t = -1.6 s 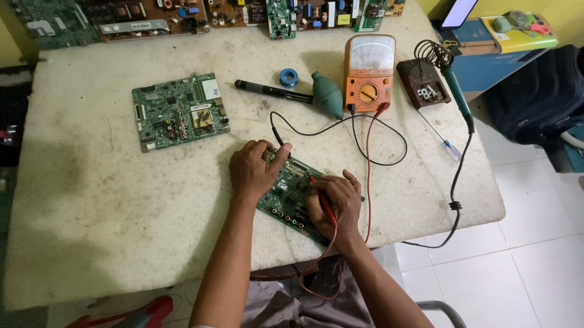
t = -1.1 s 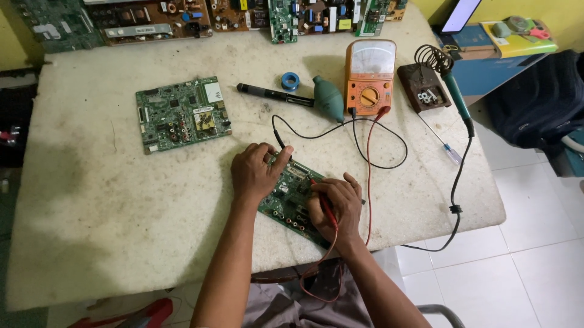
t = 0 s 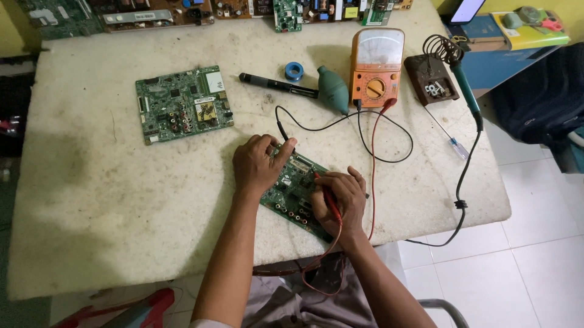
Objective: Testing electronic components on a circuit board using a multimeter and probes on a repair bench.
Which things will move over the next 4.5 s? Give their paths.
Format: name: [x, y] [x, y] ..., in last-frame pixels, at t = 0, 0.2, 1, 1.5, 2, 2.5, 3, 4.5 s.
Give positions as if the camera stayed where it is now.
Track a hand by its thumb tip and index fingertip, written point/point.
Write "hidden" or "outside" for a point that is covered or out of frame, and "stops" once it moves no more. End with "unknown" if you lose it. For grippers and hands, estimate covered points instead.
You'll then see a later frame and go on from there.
red multimeter probe: [329, 198] [330, 198] [329, 198] [329, 198] [329, 198] [331, 199] [373, 200] [369, 178]
black multimeter probe: [286, 136] [285, 136] [285, 136] [285, 136] [285, 136] [285, 136] [285, 136] [252, 139]
left hand: [294, 141]/[278, 147] [294, 141]/[278, 147] [294, 141]/[278, 147] [295, 141]/[278, 147] [294, 141]/[277, 146] [293, 141]/[278, 147] [295, 144]/[277, 149] [263, 141]/[251, 142]
right hand: [317, 189]/[316, 183] [318, 187]/[316, 183] [319, 188]/[315, 183] [318, 189]/[316, 183] [318, 189]/[316, 183] [320, 189]/[317, 184] [368, 187]/[368, 173] [341, 178]/[369, 149]

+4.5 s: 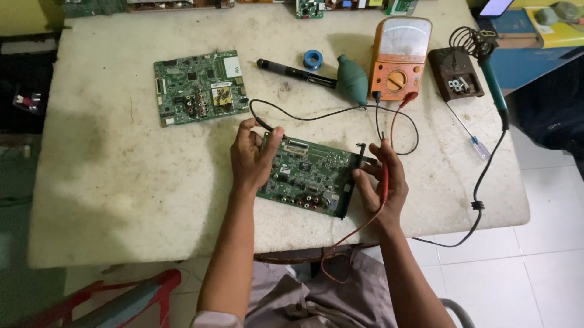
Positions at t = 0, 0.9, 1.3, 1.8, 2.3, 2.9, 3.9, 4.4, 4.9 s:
red multimeter probe: [385, 173] [390, 171] [390, 170] [370, 200] [353, 212] [348, 210] [348, 209] [343, 202] [341, 199]
black multimeter probe: [267, 127] [274, 138] [276, 136] [274, 135] stops
left hand: [279, 129]/[266, 130] [289, 139]/[295, 146] [287, 136]/[295, 147] [288, 136]/[291, 144] [281, 133]/[289, 144] stops
right hand: [356, 171]/[387, 142] [365, 165]/[396, 142] [366, 164]/[395, 142] [361, 196]/[363, 184] [342, 194]/[345, 193] [339, 195]/[341, 192] [339, 195]/[341, 192] [330, 189]/[334, 182] [328, 187]/[332, 179]

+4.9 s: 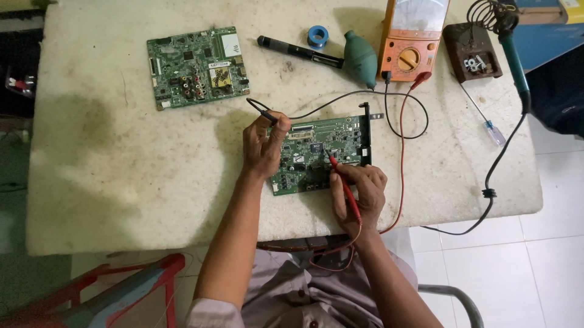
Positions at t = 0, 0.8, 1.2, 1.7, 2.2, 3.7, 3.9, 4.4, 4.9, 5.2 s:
red multimeter probe: [347, 187] [346, 187] [355, 186] [335, 173] [348, 198] [345, 185] stops
right hand: [333, 174]/[337, 166] [332, 173]/[337, 165] [346, 171]/[343, 164] [303, 172]/[323, 153] [337, 183]/[337, 177] [333, 173]/[336, 162] [334, 173]/[337, 161] [332, 172]/[337, 160] [333, 172]/[337, 159] [335, 173]/[341, 161]

